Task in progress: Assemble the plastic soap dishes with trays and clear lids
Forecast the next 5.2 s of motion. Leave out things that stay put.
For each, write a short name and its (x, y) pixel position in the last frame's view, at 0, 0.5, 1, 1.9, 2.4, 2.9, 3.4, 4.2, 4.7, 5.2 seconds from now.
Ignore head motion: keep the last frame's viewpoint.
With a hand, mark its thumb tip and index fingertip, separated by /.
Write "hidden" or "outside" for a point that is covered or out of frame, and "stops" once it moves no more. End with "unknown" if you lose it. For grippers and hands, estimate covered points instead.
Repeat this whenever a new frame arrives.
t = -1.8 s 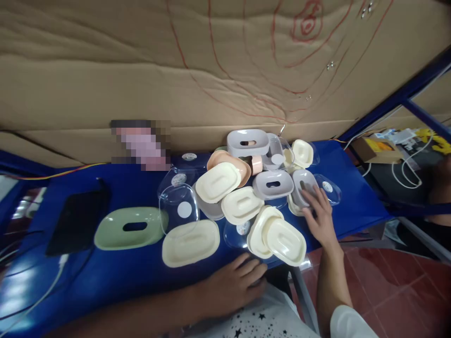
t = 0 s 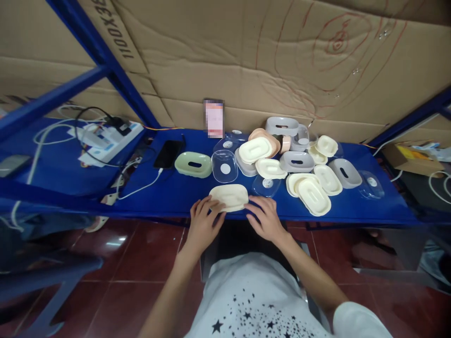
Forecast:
cream oval tray: (229, 197) (229, 200) (230, 202) (233, 203) (239, 205) (249, 193) (249, 193) (249, 193) (244, 203) hidden
green slotted soap dish: (193, 164) (193, 164) (193, 164) (193, 164) (193, 164) (193, 164) (193, 164) (196, 170) (215, 175) (232, 190)
clear lid with sticker: (225, 166) (225, 166) (225, 166) (225, 166) (225, 166) (224, 162) (259, 150) (278, 169) stops
left hand: (223, 212)/(225, 207) (220, 213)/(224, 206) (219, 214)/(223, 207) (217, 213)/(221, 207) (217, 212)/(221, 203) (230, 179)/(230, 178) (265, 163)/(266, 159) (202, 178)/(204, 171) (227, 185)/(227, 177) (242, 202)/(246, 186)
right hand: (249, 215)/(244, 208) (237, 224)/(236, 209) (240, 225)/(234, 216) (238, 228)/(234, 223) (239, 229)/(234, 224) (238, 230)/(233, 225) (238, 230)/(234, 225) (248, 204)/(241, 193) (244, 208)/(238, 198) (249, 204)/(243, 196)

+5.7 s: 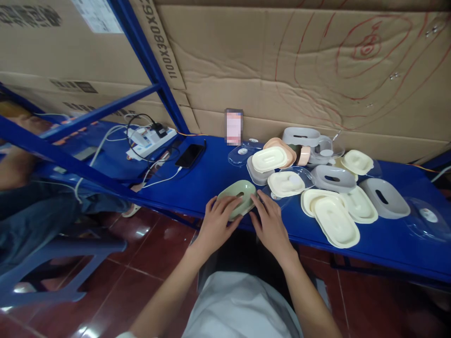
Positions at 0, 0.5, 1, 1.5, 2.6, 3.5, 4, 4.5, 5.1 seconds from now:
green slotted soap dish: (236, 199) (238, 198) (227, 205) (235, 209) (251, 213) (215, 178) stops
clear lid with sticker: (292, 180) (292, 180) (292, 180) (292, 180) (292, 180) (292, 180) (292, 180) (293, 183) (334, 204)
clear lid with sticker: hidden hidden (271, 198) (285, 209) (253, 211) (216, 175) stops
cream oval tray: (335, 222) (335, 222) (335, 222) (335, 222) (335, 222) (335, 214) (265, 217) (255, 211) (258, 209)
left hand: (239, 214)/(242, 200) (236, 218)/(245, 208) (228, 217)/(225, 216) (230, 223)/(232, 217) (247, 227)/(243, 197) (217, 193)/(197, 169) (252, 230)/(258, 224) (244, 224)/(246, 216) (246, 223)/(248, 218)
right hand: (253, 213)/(250, 194) (253, 213)/(246, 203) (260, 215)/(256, 206) (287, 227)/(290, 218) (260, 229)/(253, 214) (330, 234)/(332, 224) (276, 233)/(266, 221) (296, 201)/(295, 198) (336, 222)/(332, 212)

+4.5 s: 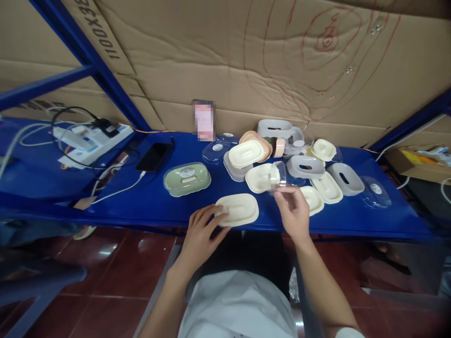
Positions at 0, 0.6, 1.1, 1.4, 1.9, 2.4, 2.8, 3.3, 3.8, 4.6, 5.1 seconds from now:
clear lid with sticker: (271, 177) (309, 191) (305, 194) (305, 194) (305, 194) (305, 194) (305, 194) (305, 194) (305, 194) (299, 185) (235, 197)
cream oval tray: (237, 209) (240, 207) (227, 207) (224, 208) (224, 218) hidden hidden hidden hidden hidden hidden
cream oval tray: (247, 154) (247, 154) (247, 154) (247, 154) (247, 154) (247, 154) (234, 167) (234, 166) (246, 161) stops
gray slotted soap dish: (235, 169) (235, 169) (236, 168) (234, 166) (223, 202) (227, 198) (229, 199) (228, 199) (229, 199) (231, 202) (231, 204)
left hand: (226, 225)/(229, 216) (229, 223)/(230, 217) (213, 223)/(215, 220) (211, 224)/(214, 220) (213, 220)/(213, 203) (218, 215)/(220, 205) (217, 214)/(219, 206) (217, 214)/(219, 205) (218, 213)/(218, 204) (220, 216)/(220, 207) (221, 219)/(215, 196)
right hand: (276, 194)/(274, 191) (312, 208)/(308, 199) (240, 183)/(238, 172) (240, 174)/(237, 168) (242, 218)/(231, 214) (241, 212)/(235, 208) (237, 178)/(231, 168) (237, 178)/(233, 164) (246, 172)/(243, 163) (294, 195)/(294, 193) (257, 203)/(260, 188)

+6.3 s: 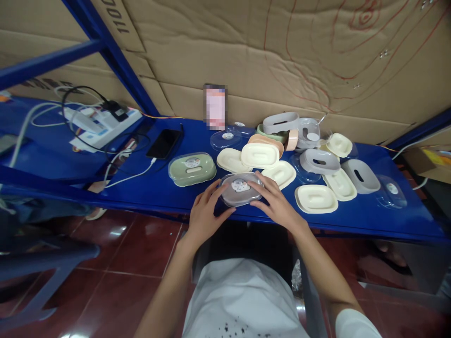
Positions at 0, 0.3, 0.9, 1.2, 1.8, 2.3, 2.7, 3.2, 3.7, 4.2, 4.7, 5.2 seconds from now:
clear lid with sticker: (242, 187) (239, 189) (238, 189) (238, 189) (208, 188) stops
cream oval tray: (316, 199) (316, 199) (316, 199) (316, 199) (322, 196) (283, 202) (270, 204) (262, 219) (263, 221) hidden hidden hidden
gray slotted soap dish: (242, 192) (239, 192) (238, 193) (238, 193) (208, 192) stops
gray slotted soap dish: (320, 161) (320, 161) (320, 161) (320, 161) (320, 161) (320, 161) (301, 179) (262, 201) (261, 204) (266, 205) (265, 204) (260, 206)
clear lid with sticker: (304, 169) (304, 169) (304, 169) (304, 169) (304, 169) (304, 169) (304, 169) (304, 169) (308, 176) (277, 203) (267, 201) (261, 202)
left hand: (232, 206)/(227, 185) (233, 205)/(226, 184) (232, 206)/(226, 185) (232, 206)/(225, 185) (203, 208)/(187, 183) (264, 221)/(273, 213) (249, 215)/(252, 198) (251, 219)/(253, 198) (250, 219)/(254, 205) (255, 218)/(251, 187) (254, 218)/(253, 189) (247, 220)/(251, 200)
right hand: (252, 203)/(246, 182) (253, 201)/(246, 182) (252, 204)/(241, 190) (252, 204)/(241, 191) (301, 208)/(301, 192) (304, 197)/(299, 181) (300, 195)/(294, 185) (264, 217)/(251, 210) (300, 191)/(307, 176) (288, 222)/(281, 206) (272, 222)/(264, 208) (284, 195)/(277, 181)

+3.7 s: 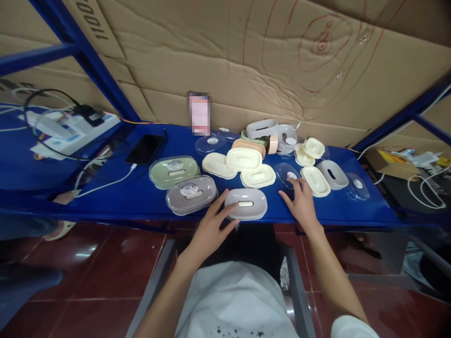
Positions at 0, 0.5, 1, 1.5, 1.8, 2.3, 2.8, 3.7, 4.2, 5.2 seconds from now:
cream oval tray: (258, 176) (258, 176) (258, 176) (255, 178) (285, 200) (257, 207) (255, 207) (257, 213) hidden hidden
gray slotted soap dish: (246, 204) (251, 205) (249, 204) (245, 206) (240, 189) (236, 181) stops
pink slotted soap dish: (250, 146) (250, 146) (250, 146) (250, 146) (250, 146) (250, 146) (277, 169) (267, 201) (258, 204) (260, 203)
clear lid with sticker: (288, 177) (260, 202) (251, 201) (246, 202) (241, 186) (238, 176) stops
clear lid with sticker: (356, 186) (356, 186) (356, 186) (356, 186) (356, 186) (356, 186) (356, 186) (356, 186) (356, 186) (276, 198)
left hand: (236, 219)/(239, 206) (241, 218)/(236, 189) (240, 218)/(238, 190) (233, 220)/(236, 200) (234, 207)/(233, 187) (250, 222)/(254, 219) (248, 222)/(253, 215) (247, 217)/(248, 197) (248, 220)/(252, 209) (250, 217)/(250, 196)
right hand: (282, 190)/(288, 177) (271, 219)/(264, 204) (256, 220)/(248, 207) (267, 195)/(260, 182) (292, 215)/(288, 208) (273, 184)/(263, 176) (291, 173)/(289, 171) (274, 222)/(265, 204) (270, 220)/(258, 207) (293, 197)/(290, 188)

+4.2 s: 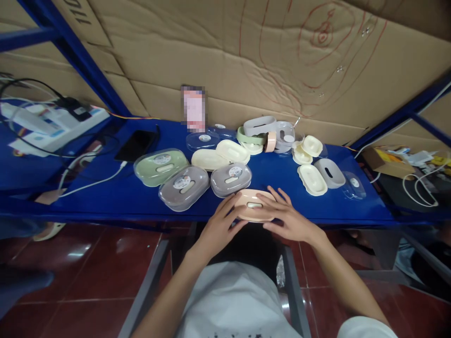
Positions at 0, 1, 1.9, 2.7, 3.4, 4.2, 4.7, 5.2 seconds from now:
cream oval tray: (233, 152) (233, 152) (233, 152) (233, 152) (259, 183) (258, 199) (255, 205) (249, 217)
gray slotted soap dish: (231, 179) (231, 179) (231, 179) (231, 182) (213, 187) stops
gray slotted soap dish: (330, 173) (330, 173) (330, 173) (330, 173) (330, 173) (319, 173) (328, 166) (256, 202)
pink slotted soap dish: (254, 205) (256, 204) (253, 205) (276, 177) (279, 165) stops
clear lid with sticker: (233, 175) (233, 175) (233, 175) (233, 178) (215, 183) stops
clear lid with sticker: (354, 185) (273, 197) (257, 200) (277, 173) (282, 162) stops
left hand: (245, 220)/(249, 209) (247, 217)/(247, 196) (246, 217)/(244, 194) (231, 200)/(241, 188) (212, 204)/(216, 196) (246, 214)/(249, 207) (246, 217)/(242, 212) (245, 220)/(250, 195)
right hand: (267, 220)/(255, 207) (291, 197)/(288, 187) (264, 218)/(256, 200) (278, 186)/(276, 168) (269, 199)/(263, 190) (324, 181)/(321, 176) (325, 180)/(327, 175) (263, 222)/(252, 213)

